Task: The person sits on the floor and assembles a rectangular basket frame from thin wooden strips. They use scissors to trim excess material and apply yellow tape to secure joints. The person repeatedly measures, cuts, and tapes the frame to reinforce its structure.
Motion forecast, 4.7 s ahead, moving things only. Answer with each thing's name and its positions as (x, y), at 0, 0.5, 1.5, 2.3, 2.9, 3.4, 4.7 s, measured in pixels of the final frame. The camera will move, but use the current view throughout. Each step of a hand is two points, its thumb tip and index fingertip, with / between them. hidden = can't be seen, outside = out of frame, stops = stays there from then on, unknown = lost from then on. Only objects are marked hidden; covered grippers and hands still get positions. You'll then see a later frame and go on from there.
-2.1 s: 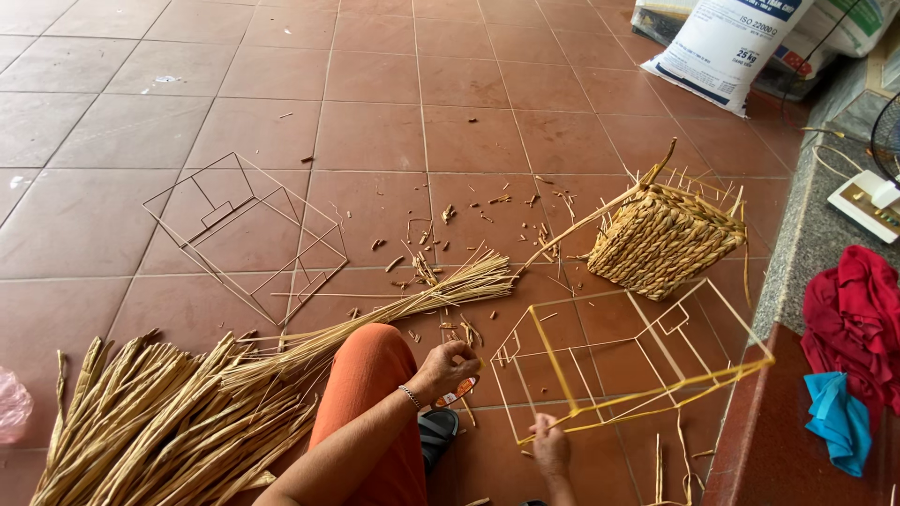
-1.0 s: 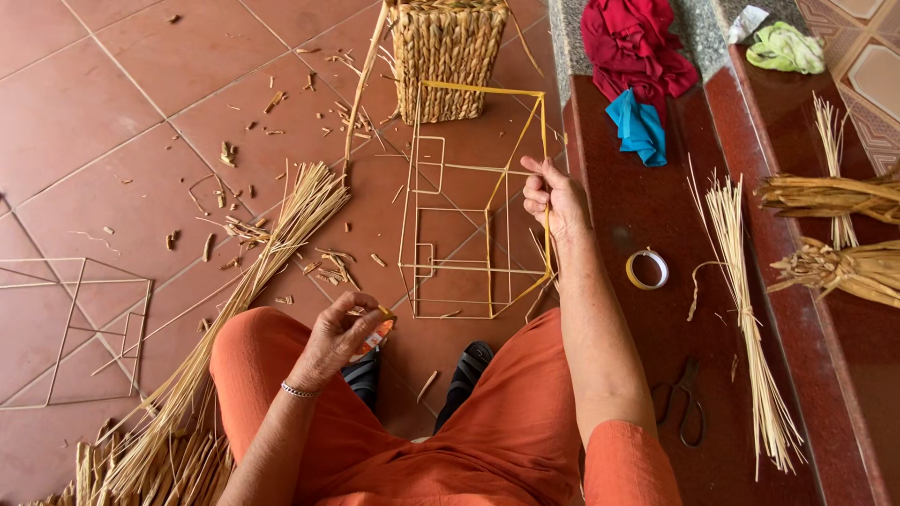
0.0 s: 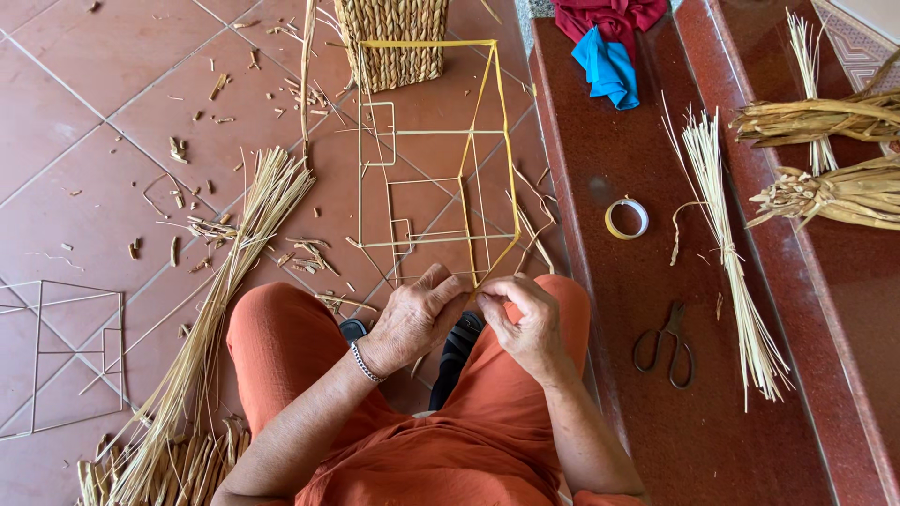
house-shaped wire basket frame with yellow taped edges: (436, 162) (441, 161) (439, 159) (435, 160) (432, 160) (431, 162) (393, 164)
yellow tape roll with orange printed core: (418, 311) (446, 304) (419, 279) (327, 252) hidden hidden hidden
left hand: (465, 300)/(468, 284) (448, 320)/(460, 290) (440, 290)/(447, 256) (361, 257)/(329, 259) (357, 249)/(369, 242) (376, 261)/(365, 256) (478, 258)/(470, 251)
right hand: (480, 296)/(484, 288) (513, 258)/(522, 261) (517, 235)/(536, 229) (516, 236)/(533, 237) (514, 238)/(502, 235) (502, 239)/(506, 228) (502, 188)/(485, 197)

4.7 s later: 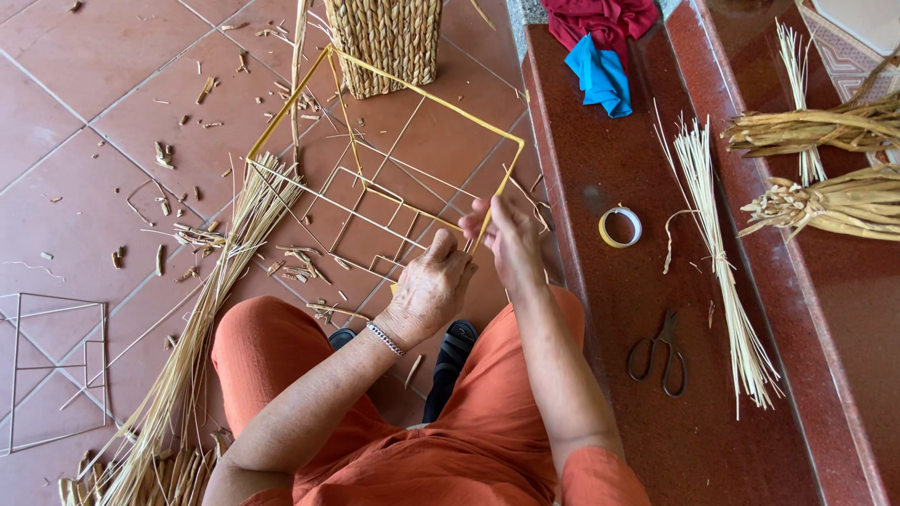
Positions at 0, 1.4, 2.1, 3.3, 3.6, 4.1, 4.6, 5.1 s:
house-shaped wire basket frame with yellow taped edges: (387, 176) (414, 166) (433, 173) (437, 172) (437, 175) (434, 179) stops
yellow tape roll with orange printed core: hidden (481, 262) (407, 251) hidden hidden hidden hidden hidden
left hand: (474, 272)/(466, 265) (476, 303)/(470, 287) (424, 258)/(401, 261) (319, 220)/(300, 203) (326, 222)/(325, 217) (377, 267)/(366, 269) (371, 278)/(398, 244) (383, 273)/(382, 261)
right hand: (498, 200)/(481, 209) (515, 240)/(515, 231) (550, 224)/(548, 223) (556, 224)/(552, 223) (560, 217)/(557, 212) (552, 179)/(559, 182) (530, 185)/(551, 183) (541, 176)/(538, 172)

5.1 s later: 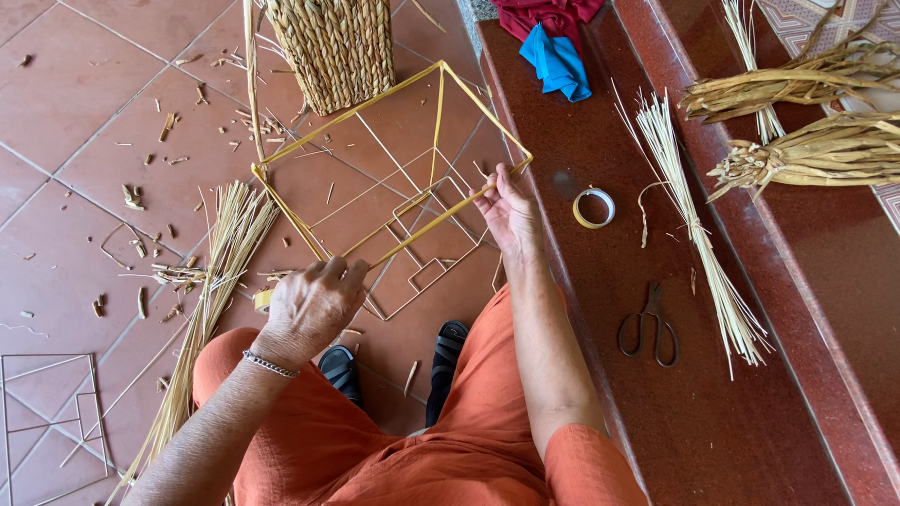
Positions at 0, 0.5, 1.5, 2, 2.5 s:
left hand: (358, 286)/(356, 274) (360, 279)/(357, 274) (366, 280)/(353, 282) (364, 282)/(352, 283) (373, 300)/(357, 272)
right hand: (503, 169)/(500, 165) (494, 186)/(488, 187) (458, 211)/(448, 203) (416, 241)/(406, 236) (389, 282)/(387, 277)

